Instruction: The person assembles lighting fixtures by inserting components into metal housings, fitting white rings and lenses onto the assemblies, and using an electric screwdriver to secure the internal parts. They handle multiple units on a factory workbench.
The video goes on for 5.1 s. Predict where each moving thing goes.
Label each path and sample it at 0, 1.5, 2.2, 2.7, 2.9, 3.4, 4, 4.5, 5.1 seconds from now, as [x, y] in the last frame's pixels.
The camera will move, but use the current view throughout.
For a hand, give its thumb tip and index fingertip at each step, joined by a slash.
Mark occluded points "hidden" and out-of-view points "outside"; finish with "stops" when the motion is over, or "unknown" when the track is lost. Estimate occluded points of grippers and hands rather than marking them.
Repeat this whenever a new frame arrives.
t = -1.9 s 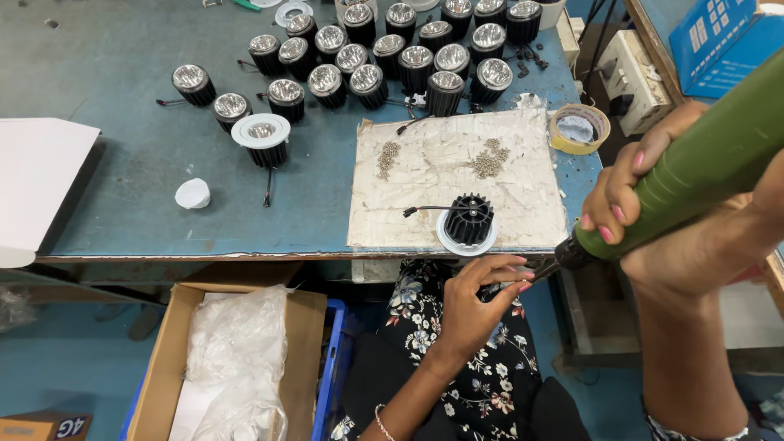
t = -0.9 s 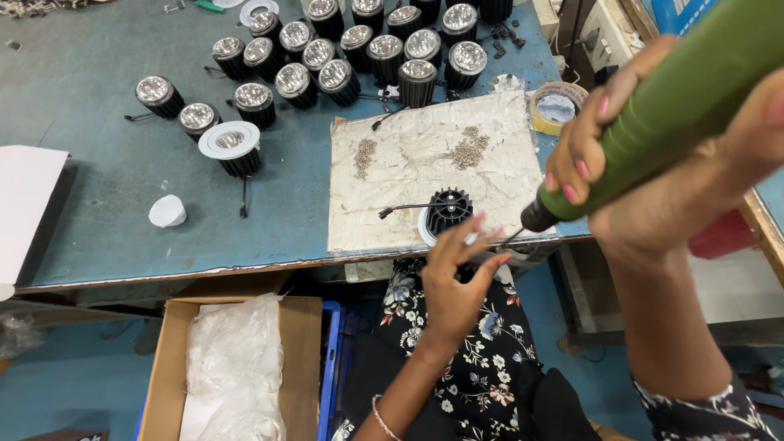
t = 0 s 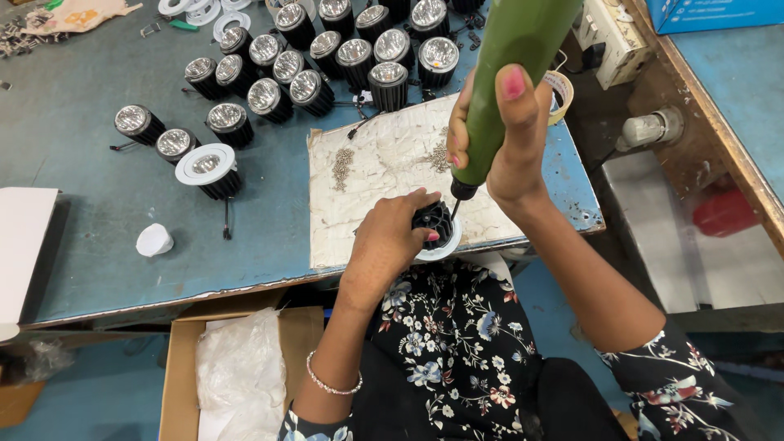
green electric screwdriver: [505, 80] [473, 76] [477, 80] [561, 91] [621, 80] [532, 63] [532, 76] [576, 78] [520, 203]
left hand: [432, 234]/[437, 195] [436, 237]/[438, 196] [434, 238]/[437, 197] [438, 215]/[430, 153] [424, 156]/[418, 149] [421, 153]/[419, 148] [422, 144]/[413, 137] [357, 152]/[362, 152] [433, 301]/[435, 293]
right hand: [518, 77]/[469, 108] [465, 111]/[441, 143] [470, 105]/[442, 136] [622, 59]/[517, 106] [668, 105]/[547, 129] [546, 122]/[498, 159] [546, 130]/[501, 154] [587, 120]/[525, 151] [568, 194]/[507, 176]

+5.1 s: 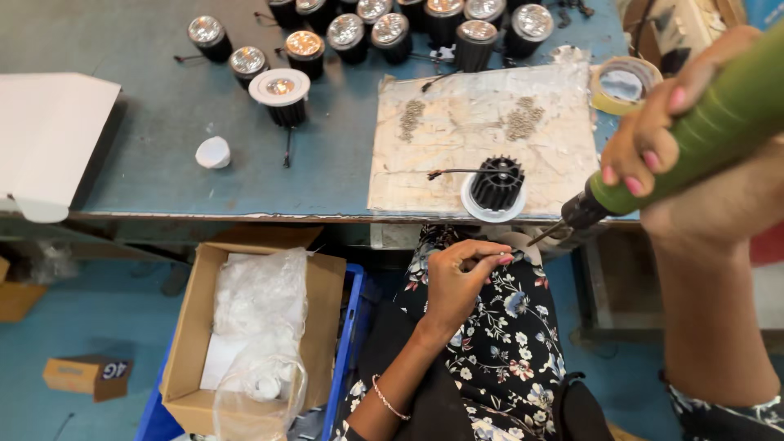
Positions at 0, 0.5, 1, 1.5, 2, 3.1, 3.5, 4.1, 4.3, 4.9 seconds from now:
green electric screwdriver: [704, 135] [654, 154] [650, 162] [695, 108] outside outside outside [773, 102] [733, 70] [709, 56]
black finned light fixture with white rim: [495, 187] [495, 187] [495, 187] [495, 187] [511, 189] stops
left hand: [504, 255]/[506, 248] [503, 247]/[503, 236] [504, 244]/[505, 236] [513, 247]/[500, 210] [494, 225]/[515, 130] [500, 227]/[503, 131] [517, 243]/[491, 146] [524, 205]/[510, 145] [521, 202]/[522, 162] [522, 202]/[524, 160]
right hand: outside/[675, 117] [723, 148]/[646, 149] [719, 142]/[652, 155] outside/[690, 114] outside/[768, 57] outside/[758, 69] outside outside/[702, 125] outside/[656, 92] [728, 84]/[627, 92]

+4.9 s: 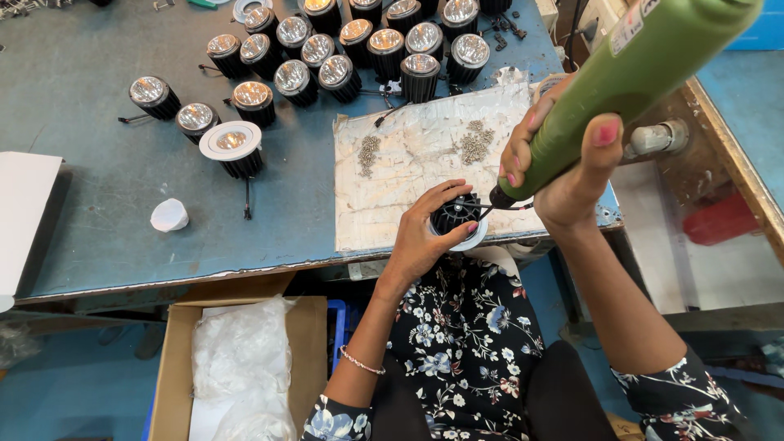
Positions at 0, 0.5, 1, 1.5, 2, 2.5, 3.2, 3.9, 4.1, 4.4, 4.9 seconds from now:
green electric screwdriver: [600, 98] [582, 88] [570, 90] [573, 70] [570, 70] [564, 76] [552, 76] [547, 81] [549, 83] [556, 71] [697, 88]
black finned light fixture with white rim: [457, 218] [459, 220] [463, 219] [472, 222] [472, 223] [471, 222] [472, 224] [472, 225] [473, 226] [471, 227] [467, 219]
left hand: [474, 229]/[470, 188] [475, 230]/[470, 189] [479, 231]/[474, 187] [473, 231]/[475, 195] [469, 230]/[474, 195] [458, 234]/[477, 195] [455, 235]/[477, 196] [453, 236]/[477, 199] [453, 237]/[477, 199] [459, 236]/[477, 198] [484, 239]/[467, 181]
right hand: [617, 128]/[542, 129] [589, 115]/[527, 124] [567, 120]/[516, 124] [572, 113]/[515, 124] [569, 112]/[516, 117] [566, 114]/[515, 117] [551, 115]/[500, 129] [554, 114]/[502, 127] [556, 116]/[501, 129] [584, 98]/[511, 114] outside/[646, 122]

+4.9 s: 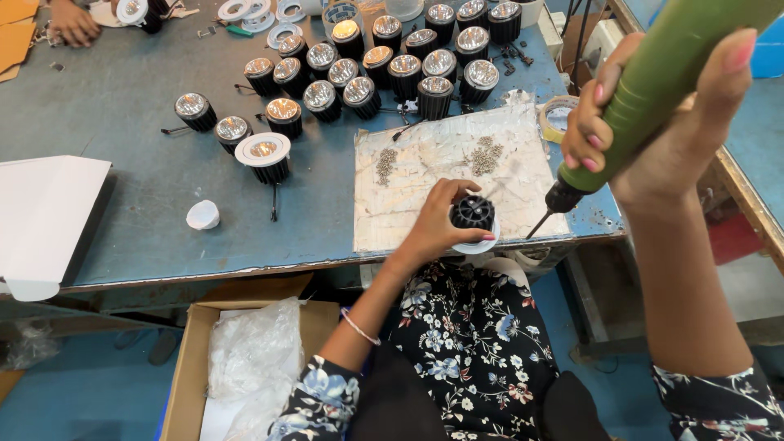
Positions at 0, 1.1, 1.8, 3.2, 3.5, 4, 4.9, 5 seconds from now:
green electric screwdriver: [649, 92] [565, 102] [554, 100] [597, 83] [691, 59] [696, 4] stops
black finned light fixture with white rim: [473, 220] [477, 226] [481, 224] [478, 223] [471, 200] [496, 242] [503, 259] [511, 265]
left hand: [488, 240]/[474, 189] [484, 212]/[489, 190] [479, 232]/[490, 195] [476, 232]/[499, 196] [476, 211]/[472, 166] [453, 225]/[482, 212] [517, 275]/[488, 238] [518, 274]/[495, 242]
right hand: [758, 79]/[618, 123] [588, 124]/[529, 138] [576, 125]/[523, 140] [678, 59]/[572, 104] [747, 19]/outside [490, 302]/[504, 192] [551, 220]/[497, 238] [563, 225]/[503, 245]

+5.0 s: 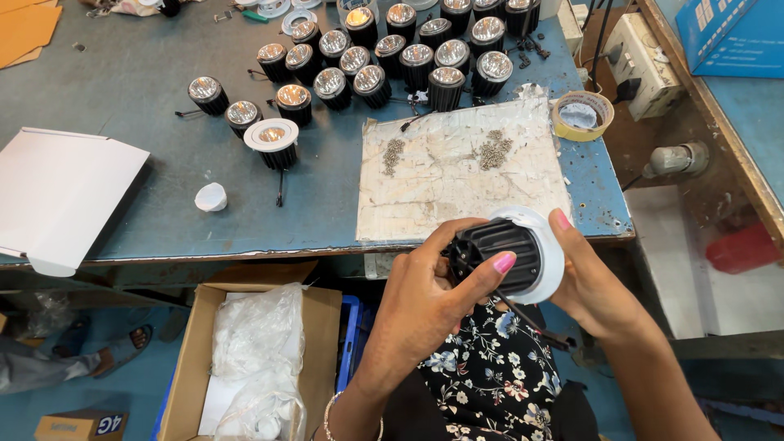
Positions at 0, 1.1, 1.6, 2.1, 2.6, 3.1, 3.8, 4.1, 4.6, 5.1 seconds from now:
black finned light fixture with white rim: [508, 256] [483, 264] [375, 242] [157, 126] [193, 119] [189, 127] stops
white trim ring: [299, 22] [299, 22] [299, 22] [299, 22] [299, 22] [299, 22] [299, 4] outside [442, 182] [451, 180]
left hand: [508, 261]/[490, 231] [473, 270]/[473, 244] [400, 276]/[371, 216] [190, 121]/[157, 130] [216, 138]/[186, 120] [272, 27]/[268, 16] [302, 14]/[294, 3] outside [410, 186]/[419, 172] [426, 189]/[428, 165]
right hand: [561, 217]/[501, 236] [532, 242]/[489, 239] [411, 236]/[406, 200] [437, 176]/[435, 175] [443, 175]/[438, 178] [462, 182]/[457, 185] [476, 203]/[472, 206] [452, 175]/[447, 181] [468, 189]/[460, 174] [470, 192]/[463, 165]

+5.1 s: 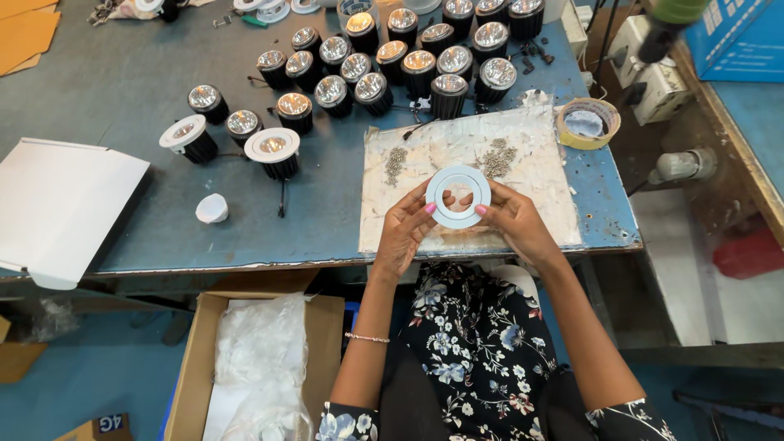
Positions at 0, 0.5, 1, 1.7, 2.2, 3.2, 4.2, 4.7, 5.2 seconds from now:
white trim ring: [458, 196] [462, 196] [460, 198] [466, 213] [453, 200] [460, 199] [470, 204] [470, 204] [466, 212]
black finned lamp housing with reflector: [244, 127] [244, 127] [244, 127] [244, 127] [244, 127] [244, 127] [256, 118] [351, 117] [501, 195]
left hand: [432, 205]/[434, 180] [437, 207]/[440, 181] [450, 205]/[441, 179] [450, 203]/[452, 192] [434, 193]/[436, 185] [429, 192]/[439, 179] [273, 125]/[246, 111] [351, 142]/[325, 100] [488, 244]/[430, 170]
right hand: [478, 209]/[470, 180] [477, 212]/[473, 179] [477, 213]/[469, 181] [477, 183]/[474, 220] [480, 216]/[469, 190] [490, 204]/[480, 181] [509, 219]/[502, 203] [511, 207]/[494, 193] [499, 211]/[507, 165]

